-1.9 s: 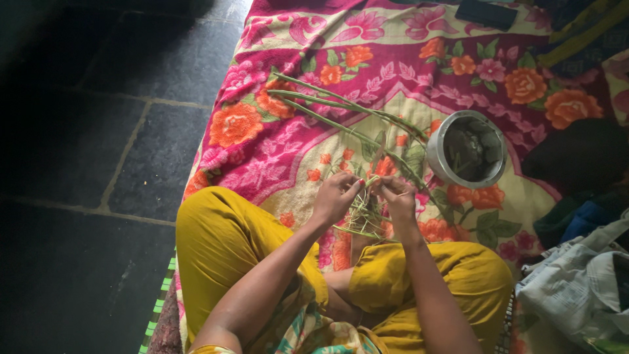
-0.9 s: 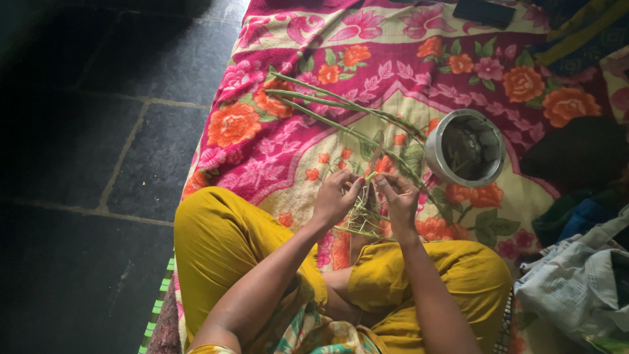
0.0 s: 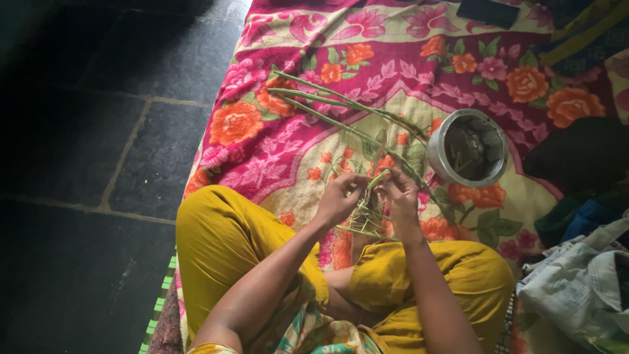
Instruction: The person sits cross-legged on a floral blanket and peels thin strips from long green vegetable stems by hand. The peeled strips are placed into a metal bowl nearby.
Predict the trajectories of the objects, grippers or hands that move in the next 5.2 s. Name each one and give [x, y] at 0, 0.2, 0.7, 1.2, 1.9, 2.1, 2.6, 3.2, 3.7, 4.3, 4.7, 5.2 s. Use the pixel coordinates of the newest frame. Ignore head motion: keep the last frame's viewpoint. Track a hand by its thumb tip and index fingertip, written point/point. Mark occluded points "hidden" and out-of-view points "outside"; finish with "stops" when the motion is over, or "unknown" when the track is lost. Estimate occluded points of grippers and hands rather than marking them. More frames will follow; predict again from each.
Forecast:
short green drumstick stem piece: [378, 178] [382, 176] [376, 181] [373, 180] [371, 181] [370, 185] [372, 176] [373, 176] [371, 184] [371, 185] [367, 186] [366, 185]
left hand: [364, 188]/[370, 178] [366, 192]/[373, 180] [368, 187]/[367, 185] [367, 193]/[368, 192] [366, 193]/[365, 189] [363, 187]/[358, 186] [361, 182]/[360, 180] [365, 191]/[368, 189] [366, 196]/[363, 194] [367, 194]/[363, 193] [356, 183]/[351, 182] [353, 173]/[351, 173]
right hand: [386, 174]/[381, 170] [392, 173]/[388, 168] [379, 181]/[378, 171] [376, 185]/[372, 180] [374, 183]/[370, 182] [370, 188]/[366, 185] [376, 185]/[373, 180] [378, 184]/[374, 181] [374, 186]/[369, 183] stops

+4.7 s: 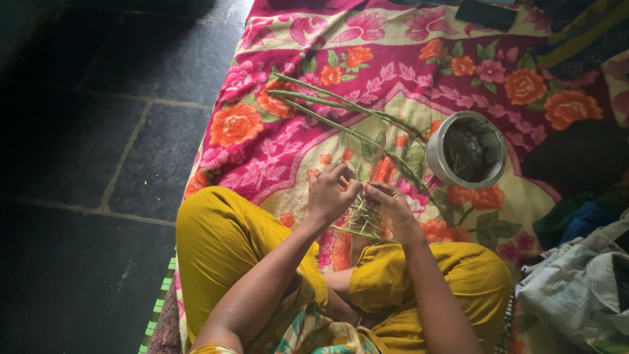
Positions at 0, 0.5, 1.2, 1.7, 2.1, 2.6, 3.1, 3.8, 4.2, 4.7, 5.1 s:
short green drumstick stem piece: [368, 187] [367, 185] [375, 176] [375, 176] [374, 177] [373, 176] [370, 184] [369, 185] [366, 187] [375, 180] [375, 180]
left hand: [356, 183]/[352, 182] [353, 173]/[351, 173] [367, 189]/[369, 185] [366, 191]/[367, 187] [370, 190]/[366, 189] [367, 189]/[365, 187] [370, 194]/[361, 192] [368, 193]/[362, 190] [360, 183]/[353, 180] [344, 176]/[341, 168] [346, 178]/[345, 178]
right hand: [371, 188]/[367, 185] [373, 188]/[368, 185] [376, 183]/[372, 183] [377, 183]/[373, 183] [376, 184]/[372, 183] [376, 183]/[373, 182] [371, 186]/[367, 187] [373, 187]/[368, 186] [366, 188]/[362, 185] [383, 180]/[376, 179] [382, 181]/[375, 179]

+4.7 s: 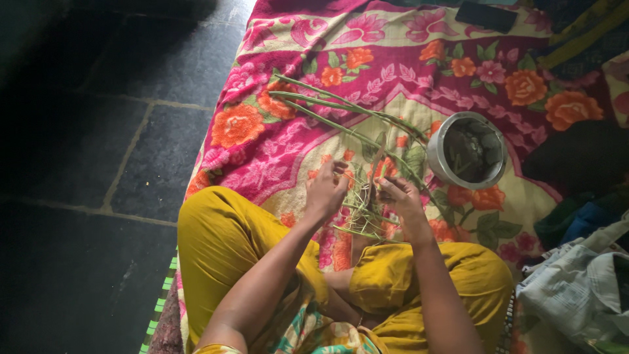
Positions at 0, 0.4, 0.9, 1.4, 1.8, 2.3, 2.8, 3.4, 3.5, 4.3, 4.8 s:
left hand: [346, 176]/[343, 169] [348, 179]/[346, 179] [356, 183]/[355, 177] [368, 193]/[367, 188] [368, 190]/[366, 189] [368, 193]/[363, 192] [368, 192]/[361, 191] [367, 188]/[366, 186] [365, 190]/[366, 186] [368, 197]/[360, 195] [366, 195]/[361, 194]
right hand: [384, 181]/[378, 180] [383, 182]/[377, 180] [383, 182]/[376, 181] [377, 186]/[375, 183] [377, 185]/[375, 183] [376, 188]/[373, 185] [376, 186]/[372, 183] [378, 187]/[377, 178] [376, 188]/[375, 180] stops

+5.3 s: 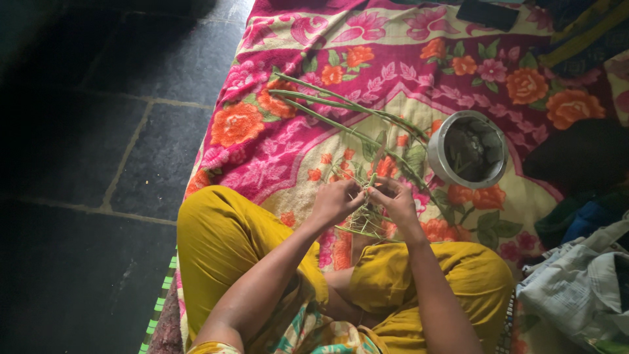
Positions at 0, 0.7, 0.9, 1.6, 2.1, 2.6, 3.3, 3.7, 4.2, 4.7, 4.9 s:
left hand: [364, 195]/[359, 193] [367, 201]/[357, 196] [368, 201]/[358, 195] [334, 163]/[325, 162] [351, 189]/[350, 190] [352, 186]/[352, 173] [359, 181]/[357, 178] stops
right hand: [371, 191]/[372, 181] [369, 193]/[368, 182] [368, 193]/[368, 182] [365, 199]/[367, 188] [374, 190]/[375, 180] [373, 190]/[374, 181] [365, 193]/[364, 186] [366, 194]/[365, 187] [362, 197]/[363, 189] [365, 192]/[364, 186] [365, 190]/[362, 183]

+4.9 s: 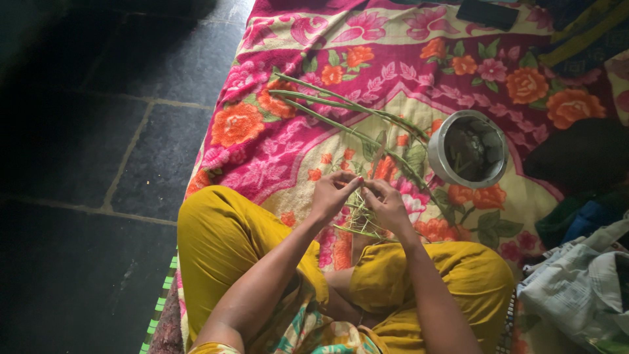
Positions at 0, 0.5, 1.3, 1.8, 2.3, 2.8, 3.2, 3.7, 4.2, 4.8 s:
right hand: [364, 190]/[362, 183] [367, 187]/[365, 181] [362, 194]/[367, 187] [362, 192]/[367, 188] [363, 191]/[366, 189] [361, 193]/[365, 191] [361, 193]/[362, 191] [374, 182]/[373, 178] [367, 188]/[368, 181] [379, 181]/[379, 173]

